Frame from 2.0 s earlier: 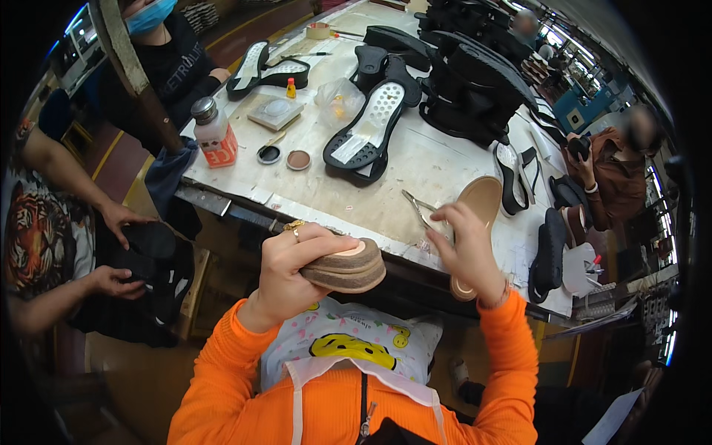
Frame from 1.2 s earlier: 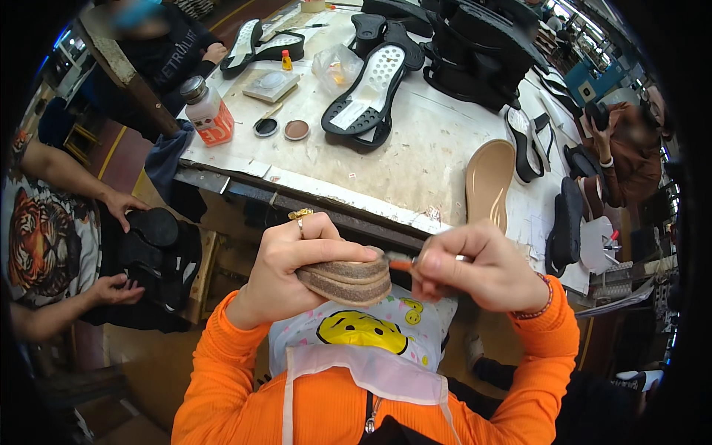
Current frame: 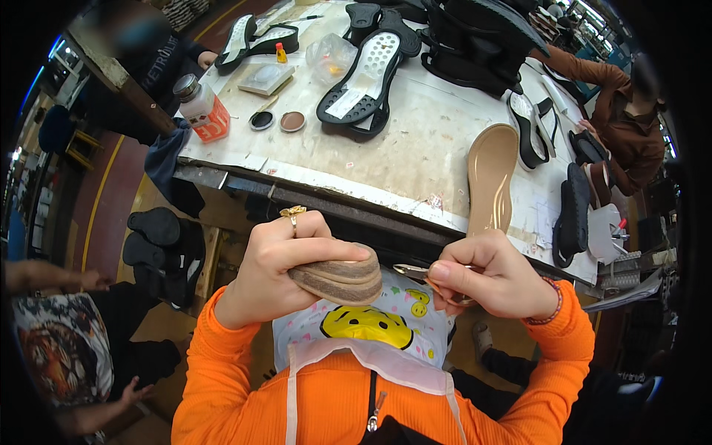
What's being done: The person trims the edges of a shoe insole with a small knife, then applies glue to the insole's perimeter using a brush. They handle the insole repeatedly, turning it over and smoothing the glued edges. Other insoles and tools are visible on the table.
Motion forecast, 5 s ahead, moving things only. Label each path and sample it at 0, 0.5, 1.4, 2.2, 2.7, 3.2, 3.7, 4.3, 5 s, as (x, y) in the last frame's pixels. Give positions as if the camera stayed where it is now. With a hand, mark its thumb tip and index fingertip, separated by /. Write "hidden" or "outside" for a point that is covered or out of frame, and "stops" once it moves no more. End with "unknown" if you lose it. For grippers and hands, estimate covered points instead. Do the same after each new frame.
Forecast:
stacked pair of tan cork insoles: (339, 278) (345, 278) (361, 247) (314, 252) (285, 241) (326, 229) (339, 248) (357, 265) (369, 254)
metal nippers: (421, 274) (392, 282) (418, 205) (406, 164) (414, 173) stops
left hand: (348, 278)/(366, 248) (348, 275)/(368, 250) (347, 245)/(374, 226) (283, 246)/(281, 220) (204, 223)/(216, 216) (255, 236)/(225, 207) (284, 239)/(268, 209) (347, 264)/(356, 236) (390, 273)/(386, 223)
right hand: (426, 266)/(439, 303) (399, 274)/(424, 312) (405, 257)/(436, 231) (408, 180)/(411, 165) (345, 301)/(356, 246) (397, 263)/(401, 230) (398, 274)/(394, 241) (391, 279)/(384, 248) (373, 259)/(385, 221)

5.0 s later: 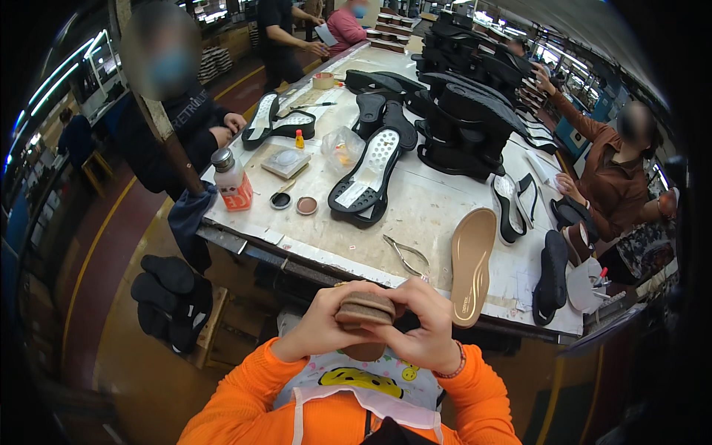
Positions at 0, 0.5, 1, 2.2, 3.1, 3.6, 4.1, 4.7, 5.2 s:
stacked pair of tan cork insoles: (365, 317) (336, 313) (322, 306) (331, 323) (337, 321) (341, 306) (345, 323) (344, 317) (341, 322)
metal nippers: (406, 255) (398, 248) (397, 251) (398, 307) (401, 256) (409, 258) stops
left hand: (382, 334)/(380, 294) (336, 300)/(337, 275) (309, 289)/(316, 261) (278, 315)/(318, 274) (308, 303)/(318, 263) (340, 282)/(331, 255) (361, 303)/(346, 282) (348, 289)/(339, 284) (299, 291)/(340, 285)
right hand: (369, 321)/(379, 291) (398, 277)/(405, 270) (406, 268)/(414, 265) (412, 307)/(390, 319) (399, 257)/(405, 253) (343, 323)/(360, 262) (341, 332)/(353, 291) (341, 339)/(354, 297) (350, 347)/(354, 303)

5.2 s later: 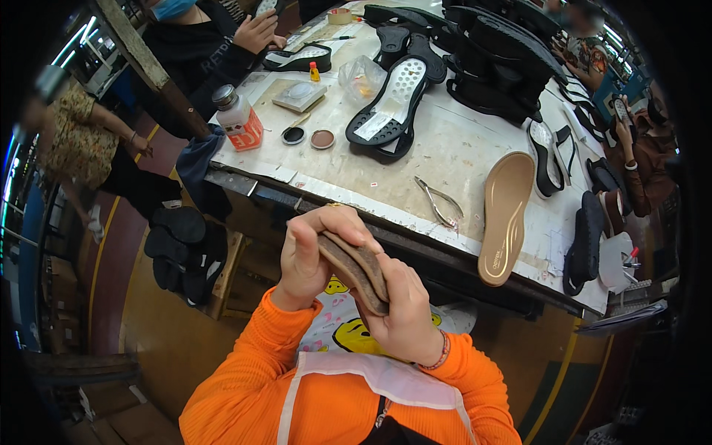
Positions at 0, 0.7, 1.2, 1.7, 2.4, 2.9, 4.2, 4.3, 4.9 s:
stacked pair of tan cork insoles: (356, 273) (374, 278) (379, 277) (378, 278) (364, 281) (346, 270) (348, 298) (347, 299) (373, 290)
metal nippers: (438, 200) (438, 200) (438, 200) (438, 200) (438, 200) (438, 200) (425, 195) (425, 192) (447, 280)
left hand: (301, 237)/(354, 229) (390, 324)/(391, 253) (378, 294)/(397, 257) (391, 330)/(399, 254) (371, 331)/(380, 260) (367, 299)/(357, 232) (364, 295)/(359, 257) (363, 294)/(357, 259) (385, 306)/(385, 256)
right hand: (367, 300)/(373, 250) (375, 286)/(384, 256) (374, 295)/(384, 258) (376, 293)/(386, 256) (367, 296)/(378, 253) (389, 259)/(388, 239) (429, 206)/(436, 206) (430, 204)/(436, 205) (448, 282)/(436, 299)

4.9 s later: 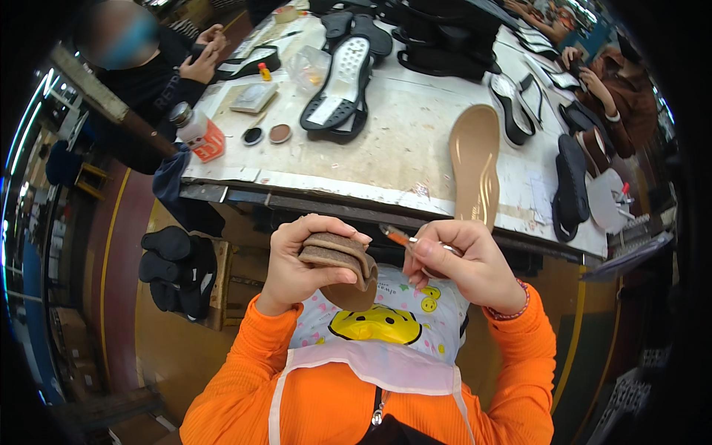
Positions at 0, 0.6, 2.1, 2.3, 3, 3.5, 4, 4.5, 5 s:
stacked pair of tan cork insoles: (343, 267) (386, 291) (337, 300) (328, 303) (337, 291) (350, 279) (361, 285) (358, 288) (355, 278)
metal nippers: (409, 241) (453, 288) (393, 250) (393, 251) (391, 168) (402, 173) stops
left hand: (358, 282)/(348, 231) (404, 314)/(406, 276) (338, 335)/(337, 298) (330, 343)/(330, 307) (332, 328)/(344, 278) (353, 312)/(365, 271) (361, 321)/(374, 281) (359, 322)/(370, 285) (339, 258)/(348, 228)
right hand: (417, 245)/(410, 265) (456, 277)/(450, 313) (400, 257)/(401, 274) (400, 259)/(402, 276) (395, 189)/(402, 173) (366, 285)/(332, 245) (374, 293)/(352, 265) (370, 300)/(349, 270) (455, 214)/(477, 180)

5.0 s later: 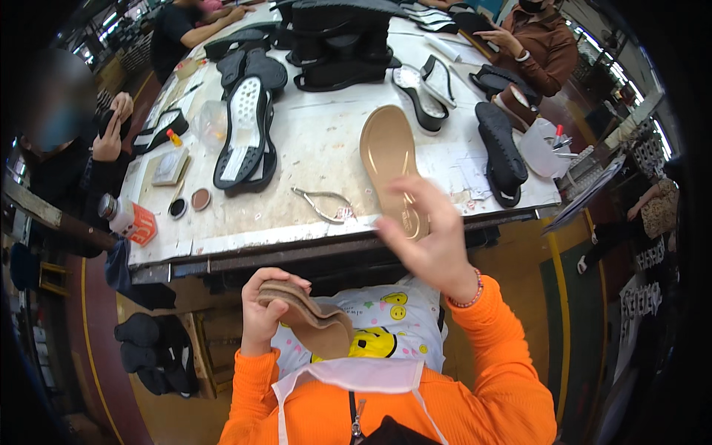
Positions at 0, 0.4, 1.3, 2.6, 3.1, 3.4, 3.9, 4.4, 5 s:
stacked pair of tan cork insoles: (309, 319) (286, 303) (271, 157) (319, 140) (293, 173) (284, 172) (284, 170) (274, 165) (279, 171)
metal nippers: (322, 204) (322, 204) (451, 143) (454, 169) stops
single tan insole with gold lines: (390, 161) (393, 159) (406, 160) stops
small glue cup on square base: (170, 167) (170, 167) (170, 167) (173, 171) (209, 127) (312, 107) (340, 130) stops
left hand: (286, 306)/(287, 273) (259, 272)/(258, 250) (218, 180)/(214, 180) (317, 232)/(296, 202) (306, 232)/(280, 208) (302, 230)/(273, 209) (299, 230)/(269, 208) (290, 222)/(255, 208) (296, 228)/(266, 209)
right hand: (382, 229)/(394, 188) (402, 216)/(405, 182) (450, 159)/(456, 161) (182, 187)/(183, 153) (231, 142)/(215, 98) (344, 122)/(302, 80) (370, 133)/(327, 113) (360, 123)/(317, 118) (361, 121)/(320, 123)

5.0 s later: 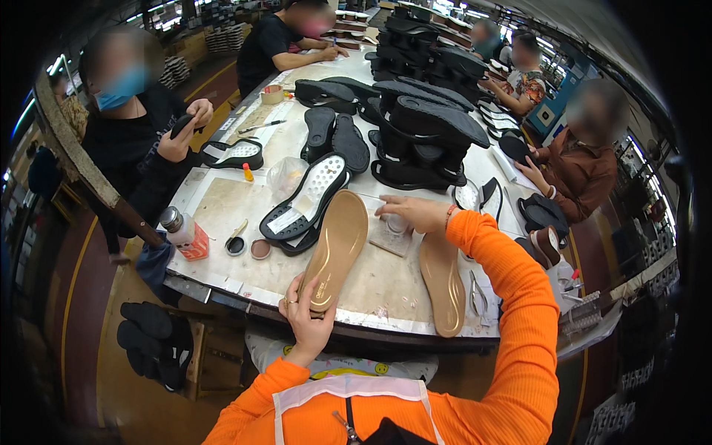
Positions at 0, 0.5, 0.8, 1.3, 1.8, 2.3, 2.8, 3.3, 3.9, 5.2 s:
stacked pair of tan cork insoles: (336, 249) (337, 251) (341, 249) (337, 249) (337, 249) (337, 249) (337, 249) (337, 249) (337, 249) (344, 326)
thin glue brush: hidden hidden hidden hidden hidden hidden hidden (354, 166) (388, 300) (365, 299)
left hand: (334, 302)/(316, 279) (333, 304)/(317, 280) (338, 306)/(321, 281) (335, 311)/(313, 276) (241, 110)/(245, 106) (245, 135)/(249, 131) (243, 145)/(245, 140) (348, 145)/(344, 149) (314, 277)/(306, 268) (356, 348)/(353, 314)
right hand: (417, 226)/(382, 215) (401, 231)/(400, 208) (394, 251)/(390, 194) (389, 285)/(378, 238) (373, 319)/(375, 314) (371, 313)/(373, 309) (370, 312)/(372, 309) (370, 304)/(372, 300) (388, 307)/(380, 308) (369, 336)/(365, 317)

